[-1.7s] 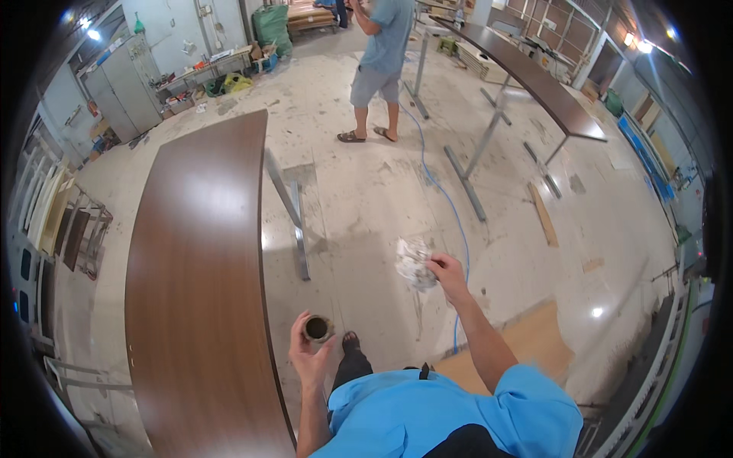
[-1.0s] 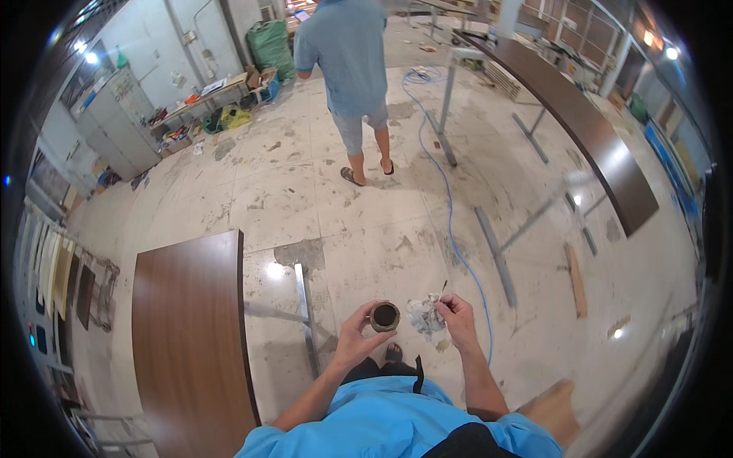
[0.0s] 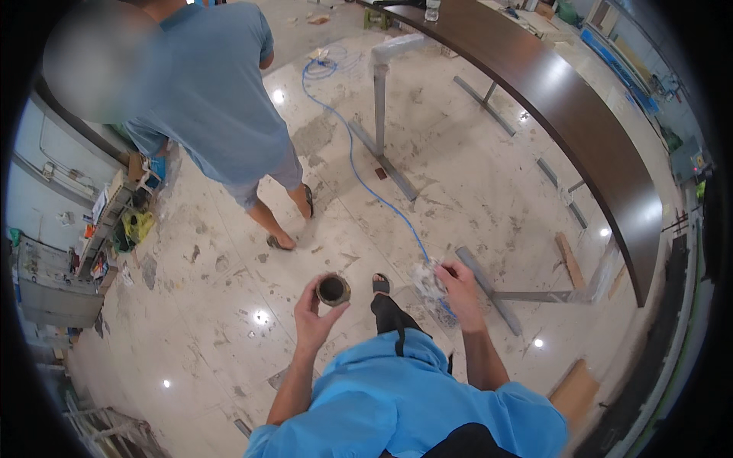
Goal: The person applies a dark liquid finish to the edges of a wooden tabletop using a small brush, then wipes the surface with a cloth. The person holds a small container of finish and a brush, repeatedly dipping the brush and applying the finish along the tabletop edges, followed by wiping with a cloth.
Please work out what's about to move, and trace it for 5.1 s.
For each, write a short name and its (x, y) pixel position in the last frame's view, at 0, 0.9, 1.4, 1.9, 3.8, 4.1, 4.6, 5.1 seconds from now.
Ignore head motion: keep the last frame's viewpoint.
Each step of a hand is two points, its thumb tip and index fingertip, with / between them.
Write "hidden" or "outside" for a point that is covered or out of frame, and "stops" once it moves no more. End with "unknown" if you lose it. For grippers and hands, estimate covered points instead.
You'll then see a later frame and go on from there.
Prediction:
small round container of dark finish: (332, 290) (313, 34) outside outside (407, 4) (413, 10) stops
stained white rag: (433, 286) (363, 56) (347, 21) outside (421, 9) (423, 15) stops
small thin brush: (446, 254) (380, 41) (361, 13) outside (425, 11) (425, 17) (415, 12) (416, 11)
left hand: (348, 306)/(327, 274) (323, 52)/(314, 44) (330, 0)/outside outside (405, 11)/(405, 8) (413, 17)/(412, 14) (412, 18)/(412, 14) (394, 20)/(392, 18)
right hand: (437, 268)/(437, 267) (373, 47)/(374, 48) (356, 16)/(358, 17) outside (426, 11)/(426, 11) (424, 17)/(425, 17) (417, 13)/(418, 13) (415, 11)/(417, 11)

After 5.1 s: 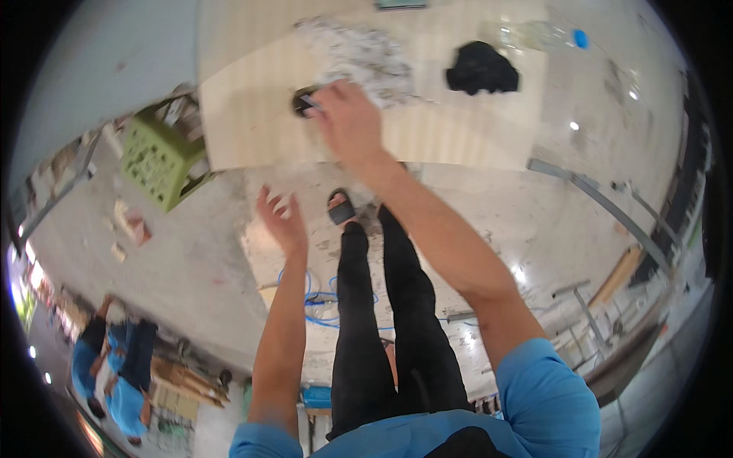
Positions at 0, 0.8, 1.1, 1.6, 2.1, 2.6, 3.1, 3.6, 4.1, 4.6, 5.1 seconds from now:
black cloth: (539, 419) (539, 419) (539, 419) (539, 419) (543, 419) (541, 414) (530, 423) (375, 407) (365, 408) (395, 403) (399, 417)
small flat metal blade: (551, 417) (551, 417) (551, 417) (551, 417) (550, 411) (564, 401) (566, 395) hidden hidden hidden hidden
clear plastic bottle with blue label: (562, 421) (562, 421) (562, 421) (562, 421) (562, 421) (562, 421) (562, 421) (564, 425) (531, 429) (506, 431) (486, 430)
left hand: (294, 196)/(266, 185) (424, 254)/(422, 234) (409, 292)/(413, 270) (589, 421)/(600, 413) (546, 410)/(554, 411) (562, 403)/(564, 398) (571, 399)/(579, 395) (548, 428)/(563, 426) (488, 442)/(499, 440) (466, 439)/(472, 436) (484, 431)/(488, 429)
right hand: (316, 112)/(322, 102) (450, 333)/(431, 340) (438, 404)/(433, 402) (538, 417)/(525, 418) (535, 410)/(539, 414) (521, 418)/(525, 420) (517, 419)/(524, 421) (364, 409)/(365, 408) (363, 408)/(365, 404) (395, 403)/(395, 398) (398, 419)/(397, 413)

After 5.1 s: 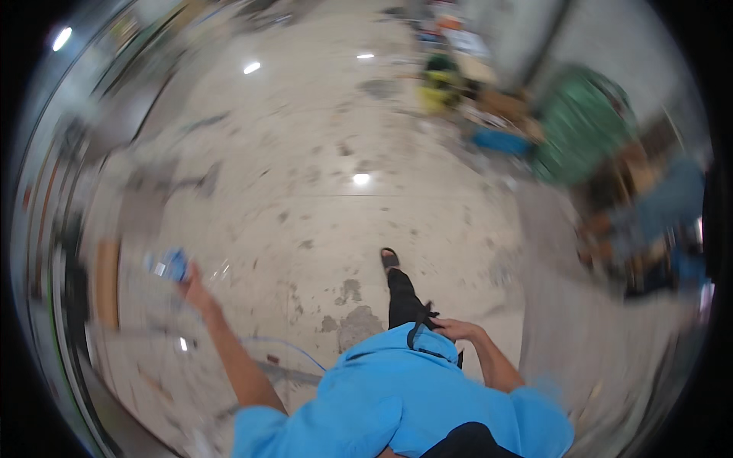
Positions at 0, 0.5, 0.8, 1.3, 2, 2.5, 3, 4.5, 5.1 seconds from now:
black cloth: (427, 317) (341, 156) (296, 105) (250, 71) (144, 100) (144, 102) (146, 100) (178, 64) (176, 67)
clear plastic bottle with blue label: (183, 269) (178, 192) (166, 151) (157, 102) (132, 105) (132, 107) (134, 105) (138, 85) (137, 86)
left hand: (190, 267)/(180, 261) (190, 191)/(178, 202) (175, 150)/(168, 159) (162, 102)/(158, 110) (137, 109)/(131, 111) (135, 111)/(131, 112) (137, 108)/(133, 110) (140, 86)/(136, 90) (139, 86)/(135, 90)
right hand: (433, 330)/(428, 320) (350, 161)/(344, 161) (305, 105)/(304, 106) (254, 71)/(255, 73) (144, 99)/(141, 102) (145, 102)/(143, 105) (148, 100)/(147, 103) (177, 70)/(179, 68) (177, 69)/(179, 70)

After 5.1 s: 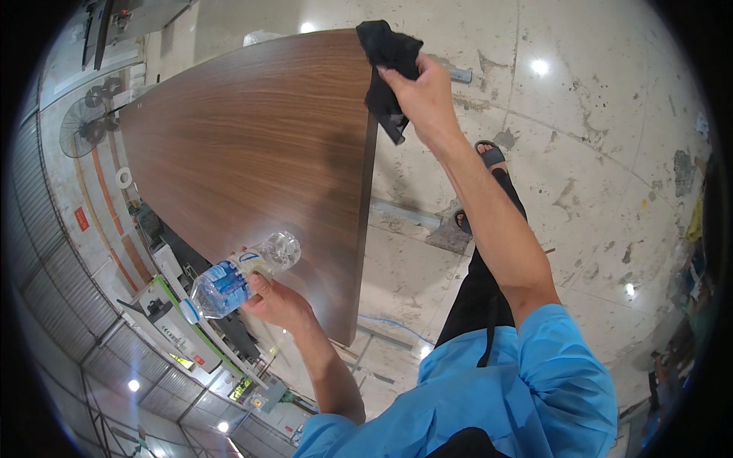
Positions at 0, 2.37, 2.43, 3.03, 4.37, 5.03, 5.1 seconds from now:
black cloth: (388, 69) (352, 195) (356, 148) (348, 128) (346, 139) (364, 137) (367, 142)
clear plastic bottle with blue label: (238, 278) (269, 357) (270, 358) (307, 361) (353, 399) stops
left hand: (251, 276)/(232, 262) (269, 355)/(262, 351) (271, 356)/(263, 352) (310, 358)/(299, 355) (350, 393)/(350, 391) stops
right hand: (380, 57)/(383, 48) (370, 221)/(349, 197) (371, 159)/(352, 135) (369, 112)/(345, 105) (343, 121)/(325, 116) (374, 135)/(362, 114) (374, 131)/(360, 112)

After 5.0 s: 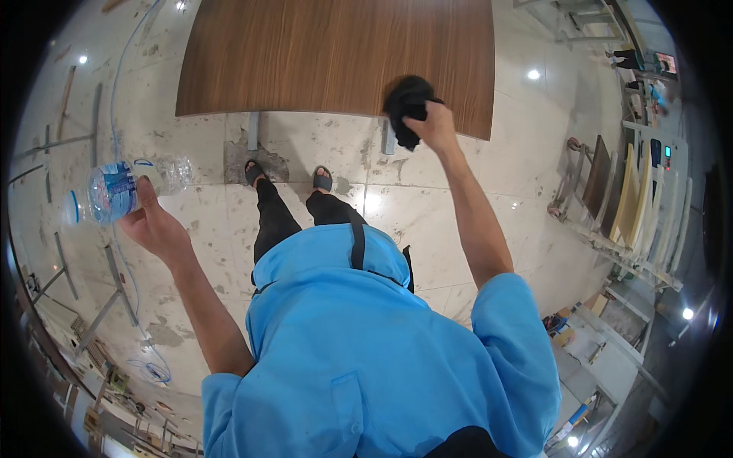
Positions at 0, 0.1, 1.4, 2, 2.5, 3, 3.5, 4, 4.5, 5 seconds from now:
black cloth: (408, 108) (402, 108) (396, 93) (437, 75) (403, 97) (417, 66) (358, 42) (351, 59) (297, 63) (296, 63)
clear plastic bottle with blue label: (127, 189) (127, 189) (141, 153) (130, 188) (134, 170) (145, 180) (185, 143) (209, 91) (222, 80) (233, 78)
left hand: (138, 180)/(127, 177) (138, 179)/(127, 177) (153, 146)/(138, 142) (143, 178)/(128, 179) (150, 161)/(134, 158) (165, 173)/(141, 172) (205, 153)/(179, 134) (214, 114)/(195, 78) (220, 101)/(216, 61) (231, 99)/(229, 62)
right hand: (414, 118)/(426, 109) (415, 118)/(426, 107) (420, 105)/(413, 93) (436, 79)/(439, 64) (431, 105)/(428, 87) (407, 82)/(407, 64) (356, 32)/(360, 16) (351, 46)/(360, 33) (318, 38)/(303, 38) (320, 35)/(305, 35)

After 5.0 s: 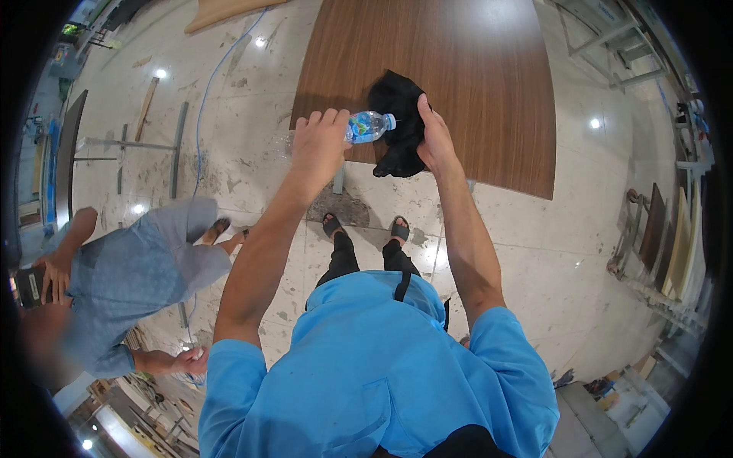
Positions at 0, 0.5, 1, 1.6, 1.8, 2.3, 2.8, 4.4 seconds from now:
black cloth: (400, 124) (331, 130) (361, 115) (415, 124) (394, 135) (413, 98) (360, 137) (369, 128)
clear plastic bottle with blue label: (348, 129) (316, 181) (284, 198) (282, 210) (285, 214) (278, 228) (280, 220) (285, 218)
left hand: (345, 147)/(345, 115) (326, 198)/(309, 175) (297, 215)/(276, 191) (296, 223)/(279, 200) (299, 227)/(279, 202) (295, 238)/(276, 214) (294, 234)/(277, 211) (303, 229)/(284, 208)
right hand: (420, 102)/(406, 100) (362, 135)/(354, 115) (371, 110)/(370, 89) (418, 125)/(419, 101) (418, 135)/(401, 124) (407, 126)/(400, 113) (361, 160)/(345, 153) (355, 145)/(353, 130)

